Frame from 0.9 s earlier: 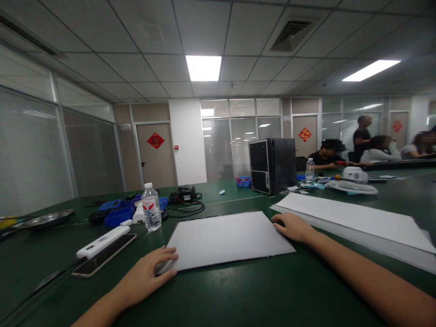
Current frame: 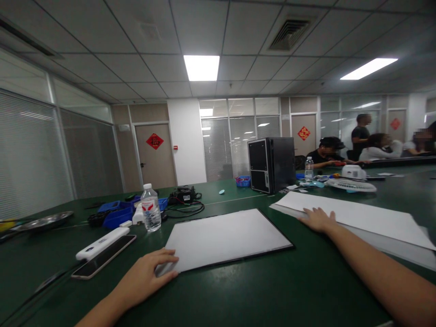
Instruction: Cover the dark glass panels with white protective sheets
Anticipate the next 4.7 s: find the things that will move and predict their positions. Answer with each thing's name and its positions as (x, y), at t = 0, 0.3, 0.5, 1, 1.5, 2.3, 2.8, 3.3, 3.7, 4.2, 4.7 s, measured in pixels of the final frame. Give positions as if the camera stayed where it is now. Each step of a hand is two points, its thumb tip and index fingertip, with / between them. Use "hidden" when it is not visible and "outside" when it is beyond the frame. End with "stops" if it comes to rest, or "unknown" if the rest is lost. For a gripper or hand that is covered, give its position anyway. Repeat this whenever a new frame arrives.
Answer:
opaque white sheet: (341, 213) (339, 215) (335, 215) (307, 217) (270, 224) (239, 232) (226, 236) (225, 236) (224, 236) (226, 238) (225, 240)
left hand: (177, 273)/(179, 260) (176, 270)/(179, 258) (176, 271)/(179, 258) (176, 270)/(180, 257) (176, 270)/(180, 257) (174, 269)/(177, 250) (175, 270)/(177, 249) (175, 270)/(176, 250) (175, 269)/(170, 245) (169, 262)/(169, 247) (169, 252)/(172, 249)
right hand: (299, 217)/(303, 210) (299, 216)/(304, 215) (300, 219)/(303, 215) (276, 218)/(276, 220) (283, 218)/(285, 219) (274, 226)/(273, 224) (272, 225)/(269, 219) (269, 229)/(265, 222) (268, 225)/(266, 220) (271, 226)/(267, 222) (296, 217)/(302, 207)

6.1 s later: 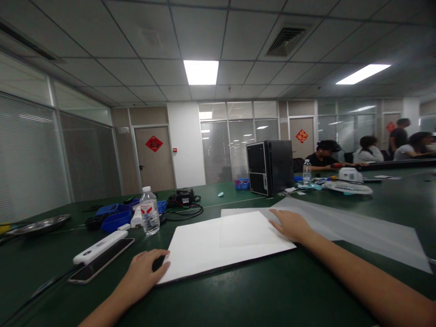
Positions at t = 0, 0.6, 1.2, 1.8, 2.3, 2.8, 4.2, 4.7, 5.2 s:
translucent white sheet: (276, 225) (256, 229) (239, 234) (228, 240) (224, 241) (223, 242) (223, 242) hidden hidden
translucent white sheet: (354, 228) (354, 228) (354, 228) (354, 228) (354, 228) (343, 227) (273, 228) (235, 239) (228, 241)
right hand: (270, 221)/(270, 211) (272, 226)/(272, 222) (270, 229)/(269, 223) (267, 229)/(266, 226) (265, 234)/(262, 230) (292, 219)/(300, 218) (286, 220)/(292, 220) (275, 222)/(275, 220) (273, 226)/(276, 223)

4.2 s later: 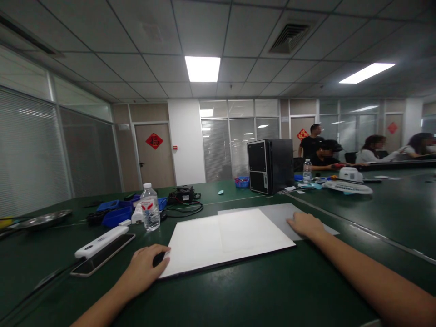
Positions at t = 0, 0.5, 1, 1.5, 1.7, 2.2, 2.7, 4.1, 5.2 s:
opaque white sheet: (223, 239) (223, 239) (223, 239) (223, 239) (223, 239) (223, 239) (223, 238) (226, 227) (226, 230)
translucent white sheet: (272, 225) (235, 235) (228, 237) (224, 238) (224, 238) (223, 238) (224, 236) (227, 226) (229, 228)
left hand: (168, 256)/(171, 250) (168, 256)/(170, 251) (170, 254)/(171, 250) (171, 257)/(171, 250) (172, 256)/(171, 249) (177, 274)/(173, 248) (176, 275)/(172, 247) (162, 257)/(173, 239) (160, 260)/(174, 241)
right hand: (286, 218)/(292, 218) (275, 220)/(275, 218) (272, 224)/(276, 220) (269, 226)/(269, 223) (269, 225)/(269, 224) (267, 224)/(268, 224) (270, 219)/(267, 216) (278, 216)/(275, 213) (255, 241)/(242, 234)

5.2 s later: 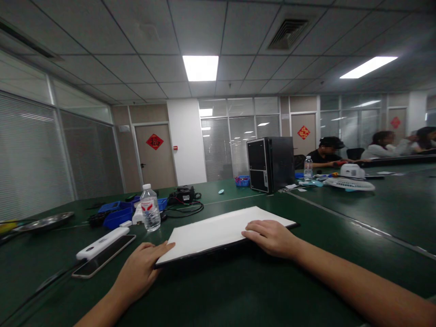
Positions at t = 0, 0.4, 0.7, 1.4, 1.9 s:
dark glass panel: (230, 243) (233, 228) (294, 211) (338, 205) (298, 227)
opaque white sheet: (225, 230) (232, 221) (298, 206) (339, 199) (332, 210)
translucent white sheet: (225, 229) (230, 220) (293, 206) hidden hidden
left hand: (158, 261)/(173, 241) (164, 251)/(167, 238) (167, 256)/(169, 247) stops
right hand: (254, 241)/(241, 234) (270, 217)/(261, 217) (316, 214)/(304, 209) (353, 206)/(338, 201) (324, 240)/(301, 229)

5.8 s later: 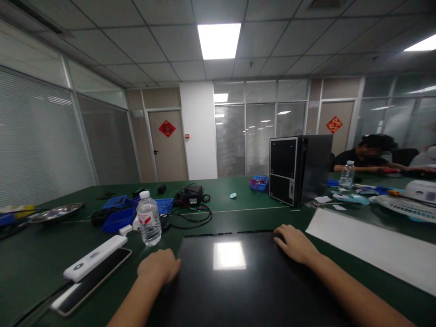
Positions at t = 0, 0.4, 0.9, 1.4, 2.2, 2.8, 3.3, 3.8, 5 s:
dark glass panel: (242, 277) (237, 260) (240, 263) stops
clear glass plate: (242, 276) (237, 259) (237, 258) (240, 256) (239, 260) stops
right hand: (277, 239)/(275, 236) (263, 230)/(266, 230) (271, 221)/(271, 225) (286, 217)/(283, 217) (286, 220)/(285, 218) (275, 235)/(270, 230) (271, 238)/(269, 229) (304, 239)/(298, 231) (280, 266)/(275, 264)

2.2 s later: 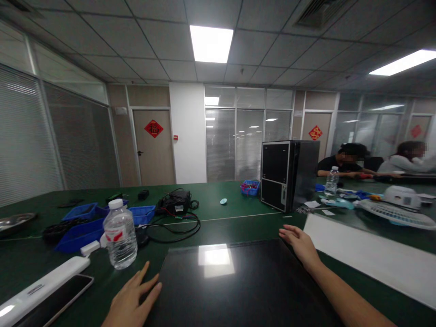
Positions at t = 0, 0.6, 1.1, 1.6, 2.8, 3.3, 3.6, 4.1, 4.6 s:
translucent white sheet: hidden hidden hidden hidden (285, 280) (244, 285) (235, 283) stops
left hand: (159, 286)/(158, 275) (158, 293)/(159, 280) (160, 304)/(164, 279) (162, 296)/(168, 278) (156, 300)/(165, 282) (155, 297)/(163, 278) (155, 300)/(162, 287) (155, 295)/(160, 283) (154, 299)/(163, 286)
right hand: (283, 230)/(282, 228) (274, 250)/(267, 243) (269, 254)/(265, 241) (305, 253)/(296, 243) (285, 294)/(276, 290) (290, 276)/(284, 272) (286, 291)/(276, 280) (317, 259)/(323, 250) (323, 257)/(319, 259)

